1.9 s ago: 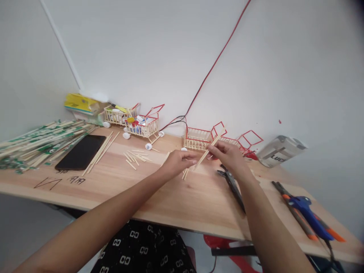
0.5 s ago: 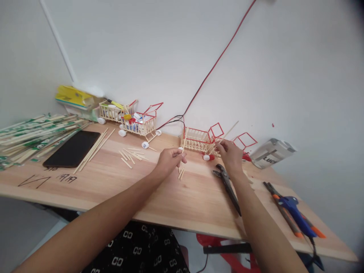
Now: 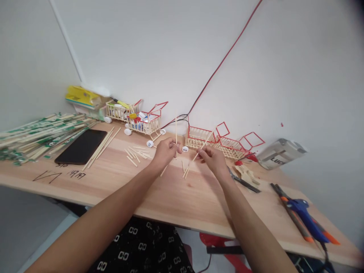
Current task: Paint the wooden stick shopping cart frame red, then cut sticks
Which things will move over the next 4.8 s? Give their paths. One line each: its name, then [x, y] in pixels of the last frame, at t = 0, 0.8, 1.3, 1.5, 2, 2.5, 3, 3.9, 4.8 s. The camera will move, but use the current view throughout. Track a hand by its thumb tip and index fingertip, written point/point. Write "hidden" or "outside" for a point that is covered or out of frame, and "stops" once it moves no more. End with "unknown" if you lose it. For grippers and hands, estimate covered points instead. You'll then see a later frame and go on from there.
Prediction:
long wooden stick: [203, 146] [197, 162] [191, 165] [194, 163] [194, 161] [193, 160] [187, 164] [185, 167] [183, 173]
long wooden stick: [176, 136] [161, 146] [121, 148] [149, 158] [152, 166] [150, 176] stops
short wooden stick: hidden hidden hidden hidden hidden hidden [170, 168] [177, 182] [172, 187]
left hand: [180, 145]/[180, 146] [154, 163]/[145, 174] [116, 165]/[110, 176] [138, 172]/[131, 182] [145, 172]/[136, 174] [130, 164]/[132, 167] [174, 170]/[171, 170] [185, 181]/[180, 181] [181, 184]/[176, 183]
right hand: [197, 148]/[199, 155] [194, 161]/[197, 170] [188, 166]/[192, 174] [190, 164]/[194, 172] [191, 163]/[194, 171] [188, 163]/[189, 169] [183, 166]/[182, 172] [183, 168]/[184, 174] [189, 167]/[184, 167]

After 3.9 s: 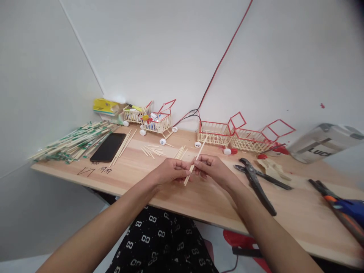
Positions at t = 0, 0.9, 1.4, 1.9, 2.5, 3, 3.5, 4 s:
long wooden stick: [196, 161] [193, 167] [193, 169] [192, 169] [244, 139] hidden hidden hidden
short wooden stick: [188, 176] [183, 180] [182, 178] [182, 178] [154, 153] hidden hidden hidden
left hand: [195, 174]/[192, 175] [191, 177]/[187, 177] [190, 177]/[187, 178] [189, 176]/[186, 176] [153, 155]/[152, 157] [150, 156]/[151, 158] stops
right hand: [193, 162]/[195, 168] [199, 161]/[195, 162] [198, 164]/[195, 165] [198, 164]/[195, 166] [251, 133]/[249, 138] [247, 130]/[244, 133] [240, 128]/[239, 130] [237, 127]/[239, 129]

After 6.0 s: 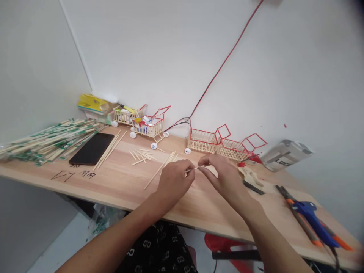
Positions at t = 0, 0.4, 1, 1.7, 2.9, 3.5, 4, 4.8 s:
black cutting pliers: [241, 177] [237, 189] [237, 182] [213, 197] [209, 190] [208, 187] [215, 199] [234, 182]
long wooden stick: [197, 168] [198, 164] [191, 165] [205, 162] [202, 174] [204, 174] [201, 182] [163, 162]
left hand: [191, 171]/[194, 173] [183, 174]/[186, 177] [179, 174]/[179, 175] [193, 173]/[191, 174] [179, 162]/[183, 172] [191, 182]/[192, 192] [193, 188]/[191, 190] [165, 166]/[166, 174]
right hand: [202, 166]/[201, 165] [239, 184]/[244, 176] [238, 190]/[244, 183] [224, 209]/[211, 204] [215, 202]/[211, 211] [215, 198]/[215, 215] [218, 195]/[224, 220] [243, 182]/[227, 197]

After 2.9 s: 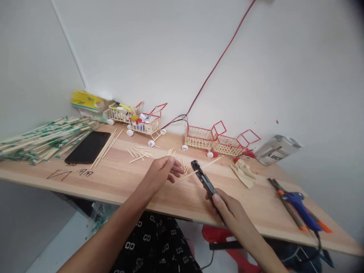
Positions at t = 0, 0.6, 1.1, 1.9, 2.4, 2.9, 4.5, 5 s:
black cutting pliers: [206, 184] [205, 181] [212, 192] [230, 175] [228, 170] [234, 168] hidden [230, 169]
long wooden stick: [199, 169] [201, 169] [198, 177] [162, 158] [187, 153] [200, 160] [175, 158] [176, 161]
cut wooden stick piece: hidden hidden hidden [197, 161] [197, 161] [197, 161] [176, 158] [178, 160]
left hand: [177, 157]/[181, 167] [189, 177]/[190, 186] [191, 183]/[189, 185] [163, 162]/[164, 169] [183, 156]/[182, 159] [197, 158]/[197, 158] [181, 168]/[178, 165] [183, 171]/[180, 166]
right hand: [211, 194]/[208, 204] [212, 191]/[212, 207] [214, 189]/[221, 212] [238, 175]/[223, 190] [237, 172]/[217, 180] [244, 172]/[221, 180] unknown

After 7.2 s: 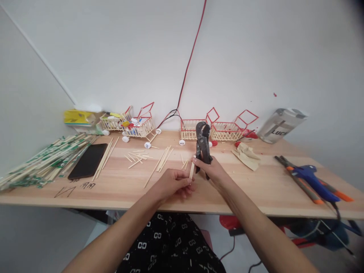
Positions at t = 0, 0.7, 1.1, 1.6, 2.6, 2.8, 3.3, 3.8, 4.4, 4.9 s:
black cutting pliers: [202, 146] [204, 148] [203, 149] [217, 143] [224, 141] [223, 150] [237, 162] [237, 168] stops
long wooden stick: [191, 170] [191, 175] [191, 176] [191, 173] [149, 170] [145, 165] [185, 176] [196, 176] stops
cut wooden stick piece: [193, 171] [193, 176] [192, 176] [192, 174] [152, 170] [147, 166] [186, 177] [197, 178] stops
left hand: [196, 180]/[194, 184] [196, 178]/[195, 187] [194, 175]/[195, 185] [198, 180]/[194, 184] [155, 170]/[153, 175] [146, 173]/[143, 180] [177, 186]/[177, 192] [186, 186]/[186, 187] stops
right hand: [191, 158]/[196, 164] [193, 158]/[196, 164] [193, 159]/[196, 164] [204, 150]/[202, 154] [214, 147]/[213, 152] [221, 156]/[227, 157] [234, 167]/[248, 163] [218, 162]/[220, 150] [184, 163]/[182, 160] [187, 159]/[188, 160]

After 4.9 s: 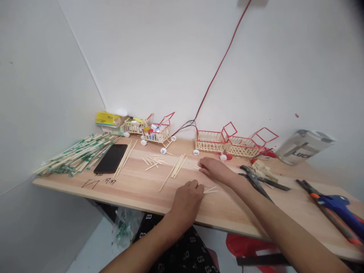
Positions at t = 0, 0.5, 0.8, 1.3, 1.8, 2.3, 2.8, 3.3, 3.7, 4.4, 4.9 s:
long wooden stick: [210, 190] [209, 188] [209, 188] [210, 188] [208, 173] [205, 172] stops
cut wooden stick piece: [211, 192] [210, 191] [210, 191] [210, 191] [210, 173] [207, 175] stops
small bunch of short stick offcuts: [197, 168] [195, 165] [195, 164] [215, 159] stops
left hand: [200, 196]/[200, 196] [201, 194]/[201, 195] [200, 194]/[200, 195] [201, 194]/[200, 195] [202, 174]/[200, 176] [196, 165]/[195, 165] [171, 166]/[173, 167] [156, 153]/[156, 155] [156, 154]/[156, 153] [177, 161]/[178, 159] [174, 159]/[175, 160]
right hand: [202, 169]/[202, 170] [201, 167]/[200, 166] [200, 166]/[199, 166] [216, 161]/[216, 161] [216, 162]/[217, 163] [221, 154]/[220, 160] [216, 156]/[218, 164] stops

